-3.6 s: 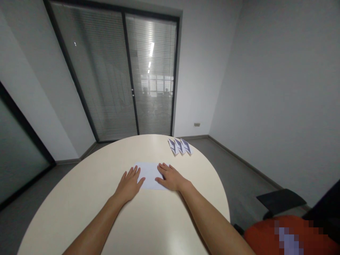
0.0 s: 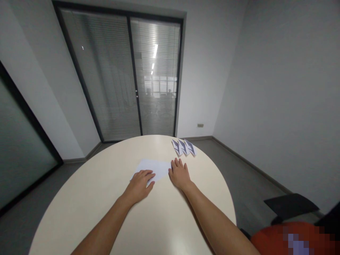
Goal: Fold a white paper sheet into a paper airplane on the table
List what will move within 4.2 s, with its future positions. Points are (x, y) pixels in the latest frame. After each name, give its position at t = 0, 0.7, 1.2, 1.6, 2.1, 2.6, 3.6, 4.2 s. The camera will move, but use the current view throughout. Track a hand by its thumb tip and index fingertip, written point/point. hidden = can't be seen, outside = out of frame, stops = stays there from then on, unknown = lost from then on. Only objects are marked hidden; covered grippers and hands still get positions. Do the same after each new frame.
white paper sheet: (153, 171) (155, 174) (154, 173) (155, 174) (155, 174) (155, 174) (157, 187) (157, 187)
right hand: (171, 169)/(173, 161) (158, 179)/(160, 167) (158, 179)/(160, 167) (158, 179)/(160, 167) (155, 185)/(159, 169) (159, 179)/(163, 166) (160, 185)/(162, 168) (163, 174)/(161, 167)

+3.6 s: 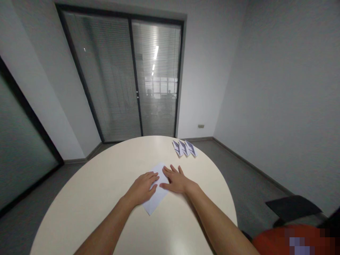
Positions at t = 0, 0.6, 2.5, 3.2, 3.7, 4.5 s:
white paper sheet: (157, 188) (157, 188) (155, 183) (154, 177) (153, 174) (154, 171)
left hand: (156, 185)/(160, 178) (156, 186)/(160, 177) (153, 180)/(157, 176) (154, 181)/(158, 175) (155, 193)/(158, 179) (151, 179)/(148, 185)
right hand: (161, 186)/(162, 169) (164, 175)/(162, 167) unknown

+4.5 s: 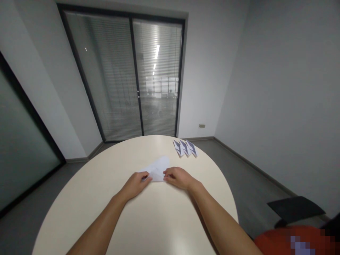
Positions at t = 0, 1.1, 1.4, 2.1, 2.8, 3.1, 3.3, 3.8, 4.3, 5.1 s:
white paper sheet: (156, 171) (156, 173) (156, 172) (157, 173) (156, 172) (157, 173) (157, 173) (159, 175) (160, 175) (160, 180)
left hand: (152, 178)/(150, 184) (158, 182)/(154, 172) (158, 184)/(154, 173) (159, 183)/(152, 173) (163, 187)/(163, 177) (156, 182)/(154, 173) (157, 183)/(155, 174) (158, 180)/(157, 175) stops
right hand: (165, 179)/(164, 180) (164, 180)/(160, 174) (162, 181)/(160, 171) (162, 185)/(164, 169) (164, 179)/(161, 169) (163, 184)/(162, 171) (162, 184)/(162, 170) (165, 183)/(167, 176) (167, 179)/(163, 171) (166, 179)/(160, 177)

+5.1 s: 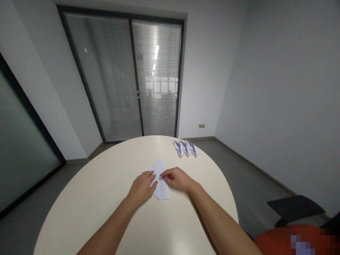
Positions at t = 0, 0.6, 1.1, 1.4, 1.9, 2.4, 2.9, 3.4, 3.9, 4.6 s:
white paper sheet: (160, 181) (161, 191) (160, 189) (160, 181) (159, 180) stops
left hand: (156, 181)/(156, 176) (160, 190)/(163, 182) (158, 188)/(165, 183) (159, 187)/(161, 181) (161, 191)/(163, 178) (158, 181)/(158, 174) (160, 176)/(159, 168) (158, 177)/(157, 170) (146, 185)/(147, 181) (159, 185)/(157, 176)
right hand: (166, 179)/(160, 177) (164, 181)/(159, 176) (166, 178)/(162, 174) (167, 176)/(164, 174) (165, 178)/(159, 174) (161, 176)/(158, 169) (159, 177)/(158, 167) (160, 176)/(160, 166) (160, 176)/(161, 166) (162, 178)/(162, 168)

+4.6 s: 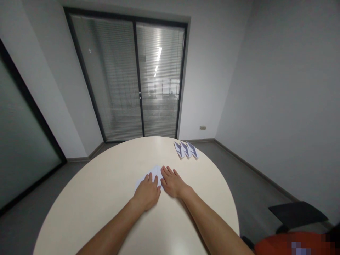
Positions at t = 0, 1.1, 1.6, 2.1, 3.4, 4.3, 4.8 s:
left hand: (159, 187)/(157, 177) (160, 190)/(157, 178) (158, 188)/(158, 177) (157, 187)/(157, 176) (154, 181)/(156, 178) (153, 182)/(155, 182) (152, 186)/(154, 183)
right hand: (162, 179)/(162, 169) (158, 177)/(158, 168) (166, 192)/(168, 177) (163, 188)/(164, 171) (155, 187)/(162, 174) (170, 181)/(166, 179) (156, 180)/(155, 170)

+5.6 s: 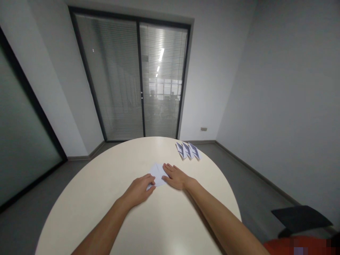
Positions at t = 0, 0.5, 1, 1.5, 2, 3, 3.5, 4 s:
left hand: (153, 186)/(155, 185) (151, 178)/(152, 181) (147, 181)/(154, 175) (155, 186)/(161, 180) (156, 187)/(151, 177) (163, 189)/(164, 179) (158, 186)/(155, 176) (159, 187)/(158, 177)
right hand: (162, 178)/(163, 166) (170, 177)/(168, 177) (173, 176)/(170, 173) (163, 179)/(160, 173) (165, 180)/(165, 171) (165, 183)/(161, 173) (167, 181)/(169, 170) (166, 181)/(165, 172)

